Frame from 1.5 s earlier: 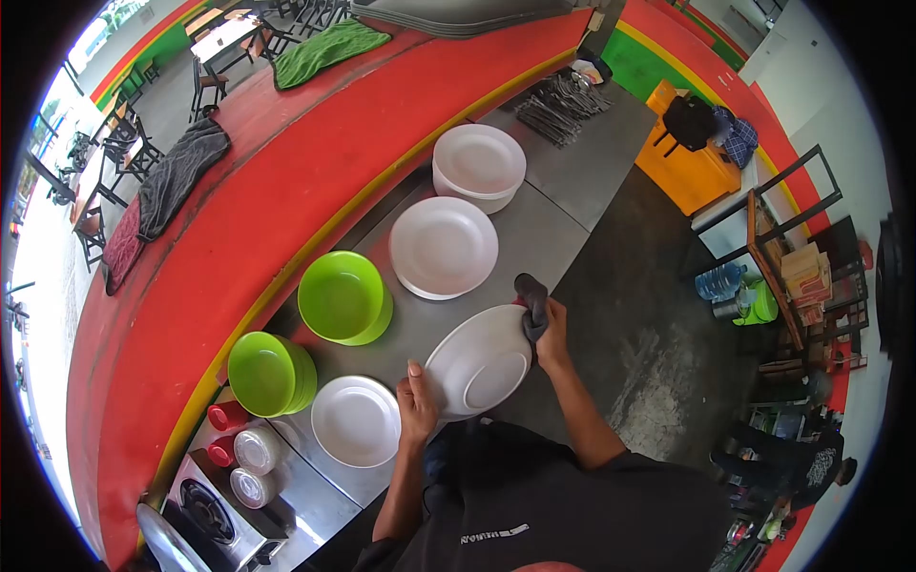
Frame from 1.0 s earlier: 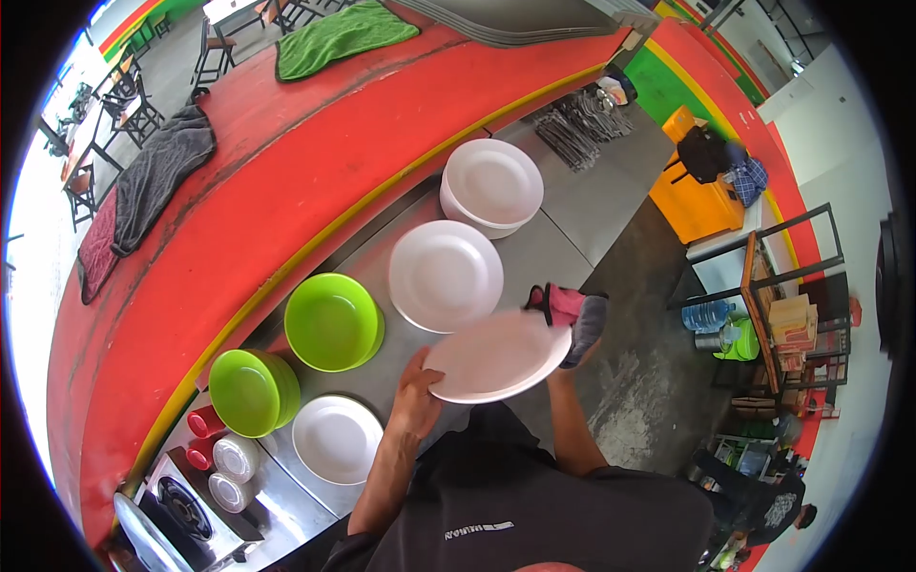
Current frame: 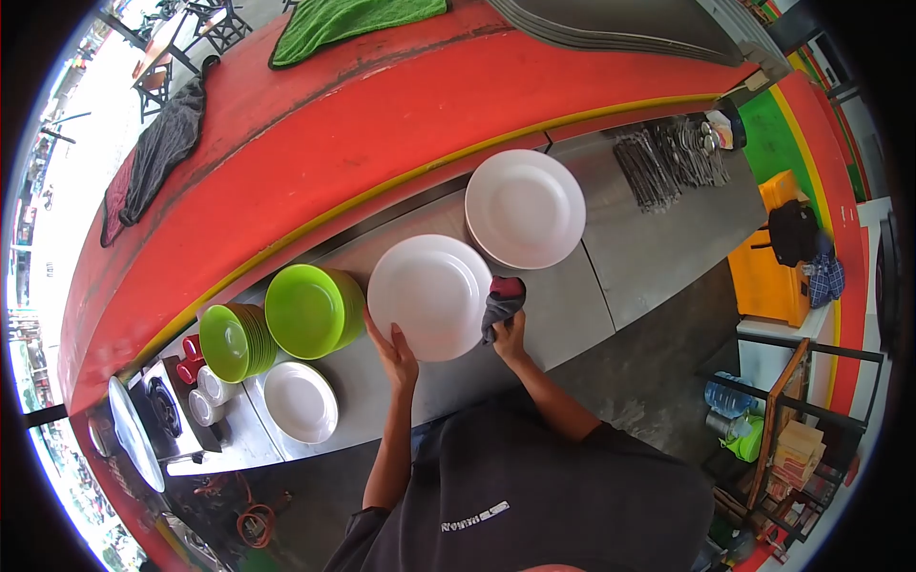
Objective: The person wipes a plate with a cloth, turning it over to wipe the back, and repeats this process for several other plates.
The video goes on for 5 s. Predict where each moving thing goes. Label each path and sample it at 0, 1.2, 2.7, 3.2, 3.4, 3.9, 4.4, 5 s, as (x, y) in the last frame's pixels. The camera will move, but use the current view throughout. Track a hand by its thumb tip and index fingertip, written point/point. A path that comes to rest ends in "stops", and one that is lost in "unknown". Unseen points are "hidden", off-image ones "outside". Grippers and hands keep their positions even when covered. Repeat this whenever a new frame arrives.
white plate: (431, 297) (430, 319) (399, 354) stops
white plate: (299, 402) (299, 402) (276, 450) (290, 497) (284, 496) (323, 512) (290, 504) (288, 511)
dark gray and pink cloth: (502, 303) (506, 327) (273, 467) (280, 469) (306, 489) (311, 496) (306, 512) (311, 526)
left hand: (394, 326)/(365, 308) (394, 328)/(367, 311) (262, 462)/(260, 445) (254, 500)/(270, 487) (248, 502)/(263, 488) (275, 516)/(288, 498) (247, 514)/(262, 497) (235, 512)/(253, 498)
right hand: (490, 313)/(491, 312) (521, 322)/(514, 312) (286, 484)/(281, 461) (285, 477)/(275, 461) (304, 502)/(297, 482) (299, 496)/(296, 489) (305, 525)/(296, 506) (319, 532)/(303, 529)

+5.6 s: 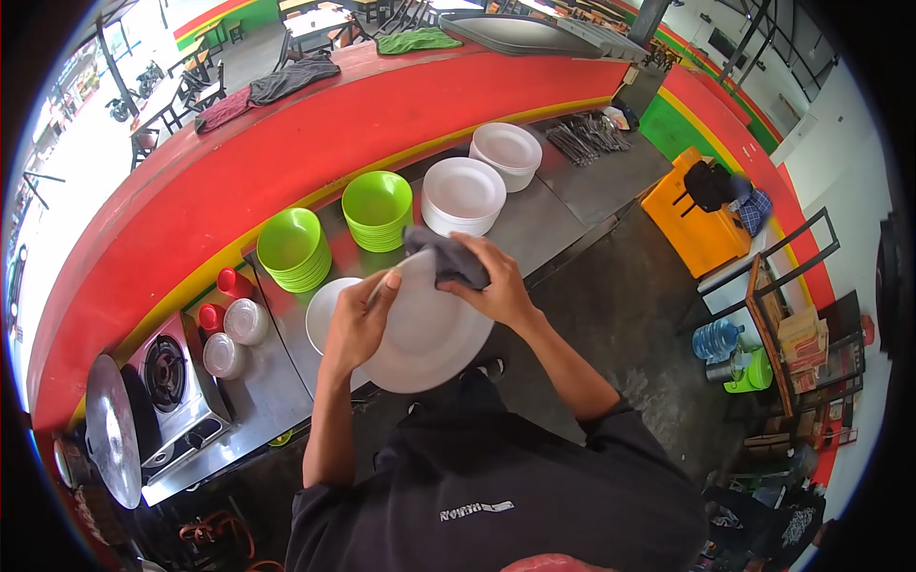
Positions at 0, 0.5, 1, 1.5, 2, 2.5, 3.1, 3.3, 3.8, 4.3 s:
white plate: (424, 322) (396, 268) (411, 334) (400, 317) (406, 299) (399, 317) (449, 325) (432, 325) (449, 336) (427, 328)
dark gray and pink cloth: (448, 257) (447, 305) (456, 276) (461, 274) (473, 280) (449, 276) (436, 285) (464, 256) (511, 276) (501, 285)
left hand: (396, 274)/(399, 275) (343, 310)/(349, 290) (369, 304)/(380, 303) (345, 300)/(354, 294) (334, 306)/(348, 294) (344, 298)/(359, 304) (382, 305)/(398, 338) (376, 308)/(394, 326) (361, 317)/(384, 302) (382, 325)/(385, 348)
right hand: (444, 281)/(457, 233) (435, 279)/(427, 277) (441, 303)/(449, 284) (437, 281)/(438, 270) (452, 284)/(455, 280) (431, 313)/(447, 278) (399, 315)/(405, 287) (437, 267)/(450, 245) (551, 295)/(531, 260) (502, 267)/(481, 276)

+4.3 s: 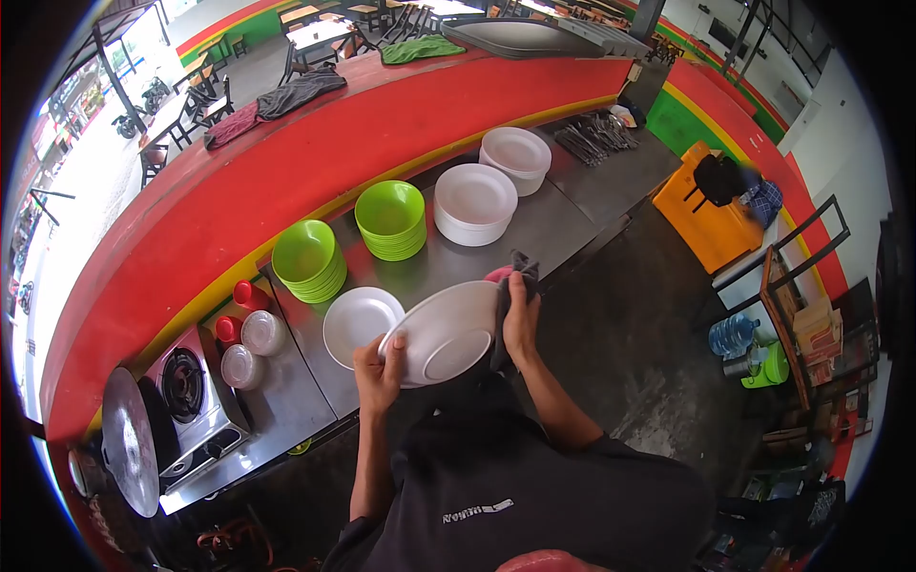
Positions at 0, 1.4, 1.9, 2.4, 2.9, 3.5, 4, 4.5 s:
white plate: (444, 335) (460, 345) (457, 304) (520, 241) (487, 204) (474, 191) stops
dark gray and pink cloth: (515, 290) (470, 295) (512, 309) (555, 220) (535, 196) (518, 190) (481, 260) (410, 293)
left hand: (399, 333)/(403, 356) (419, 322)/(431, 352) (409, 285)/(434, 293) (470, 227)/(474, 233) (464, 208)/(457, 210) (458, 197)/(440, 205) (403, 272)/(395, 265) (349, 349)/(322, 344)
right hand: (516, 272)/(496, 282) (450, 322)/(457, 292) (507, 307)/(504, 304) (577, 221)/(563, 211) (541, 199)/(537, 198) (517, 197)/(517, 191) (470, 269)/(479, 263) (397, 306)/(406, 296)

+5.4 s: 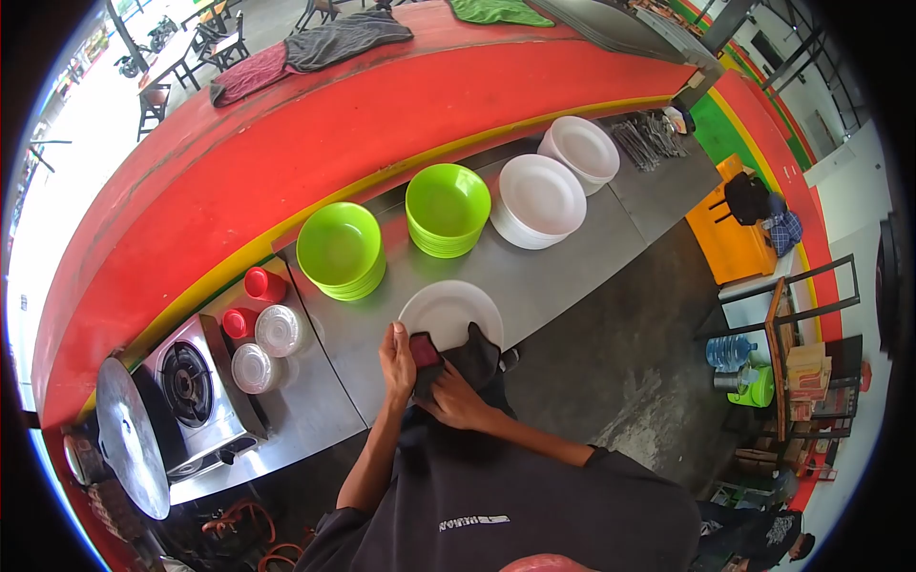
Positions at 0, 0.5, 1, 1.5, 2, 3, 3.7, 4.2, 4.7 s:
white plate: (449, 329) (436, 333) (441, 334) (424, 323) (459, 322) (469, 315) (467, 354) (479, 311) (467, 343)
dark gray and pink cloth: (452, 360) (462, 320) (464, 315) (460, 321) (457, 352) (474, 326) (494, 319) (498, 311) (491, 314)
left hand: (395, 322)/(407, 331) (388, 319)/(398, 337) (390, 321)/(406, 340) (371, 325)/(388, 340) (391, 316)/(413, 329) (405, 299)/(421, 321) (441, 315)/(440, 327) (461, 342)/(458, 315) (467, 335)/(463, 309)
right hand: (419, 403)/(424, 383) (435, 356)/(458, 343) (415, 350)/(429, 327) (431, 361)/(457, 347) (415, 375)/(407, 337) (424, 354)/(422, 314) (470, 293)/(481, 276) (551, 233)/(522, 247) (507, 252)/(491, 257)

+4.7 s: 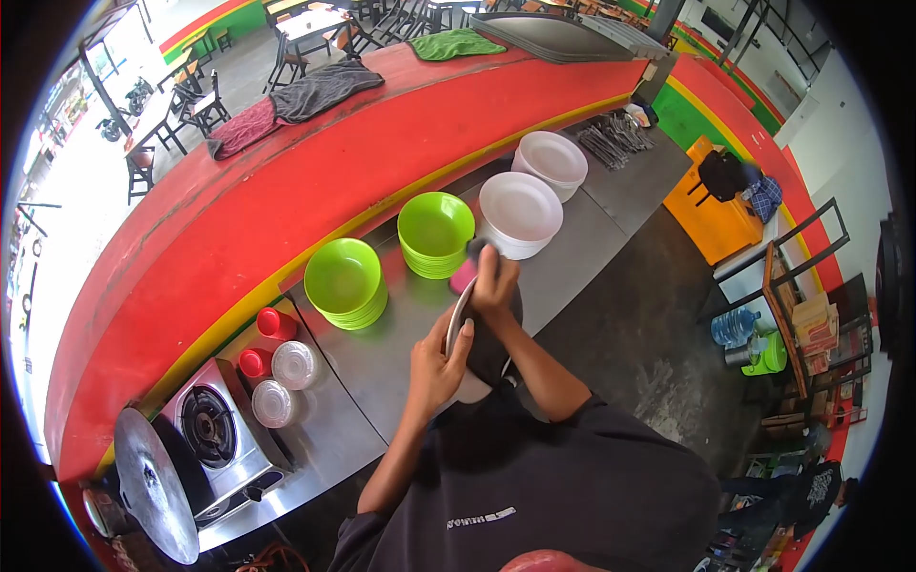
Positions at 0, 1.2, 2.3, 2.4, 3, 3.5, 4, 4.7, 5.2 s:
white plate: (469, 335) (497, 340) (475, 333) (467, 325) (508, 312) (544, 291) (532, 269) (532, 230) (516, 297)
dark gray and pink cloth: (487, 307) (501, 312) (500, 289) (508, 300) (556, 263) (574, 237) (565, 245) (531, 262) (524, 283)
left hand: (467, 325)/(461, 305) (457, 308)/(460, 317) (426, 313)/(434, 338) (418, 315)/(429, 329) (435, 294)/(450, 280) (499, 279)/(492, 310) (507, 264)/(492, 246) (468, 224)/(499, 231) (472, 264)/(494, 297)
right hand: (490, 250)/(479, 259) (461, 277)/(461, 273) (460, 268)/(473, 243) (488, 245)/(491, 238) (582, 276)/(564, 270) (583, 252)/(570, 242) (543, 262)/(545, 227) (546, 282)/(567, 249) (516, 260)/(522, 221)

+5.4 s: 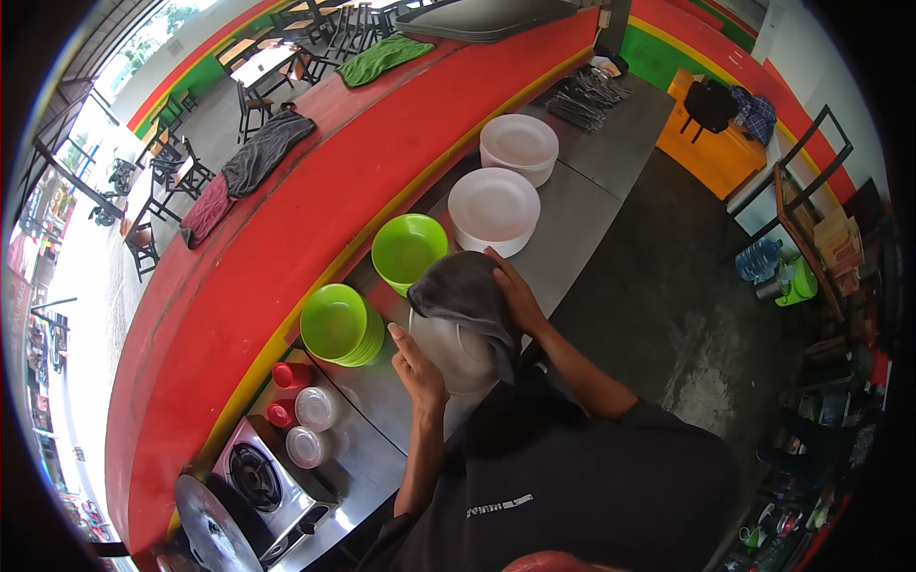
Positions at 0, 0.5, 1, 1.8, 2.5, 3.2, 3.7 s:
white plate: (461, 329) (437, 328) (459, 345) (545, 268) (511, 223) (491, 212) (489, 207)
dark gray and pink cloth: (469, 300) (439, 353) (463, 347) (565, 283) (553, 219) (535, 223) (531, 222)
left hand: (393, 329)/(422, 359) (384, 348)/(413, 333) (432, 354)/(443, 359) (524, 269)/(507, 283) (475, 233)/(454, 230) (468, 219)/(475, 220) (461, 215)/(472, 213)
right hand: (493, 274)/(489, 250) (436, 382)/(434, 339) (467, 300)/(463, 273) (579, 256)/(554, 257) (552, 199)/(550, 202) (534, 201)/(525, 209) (532, 196)/(519, 211)

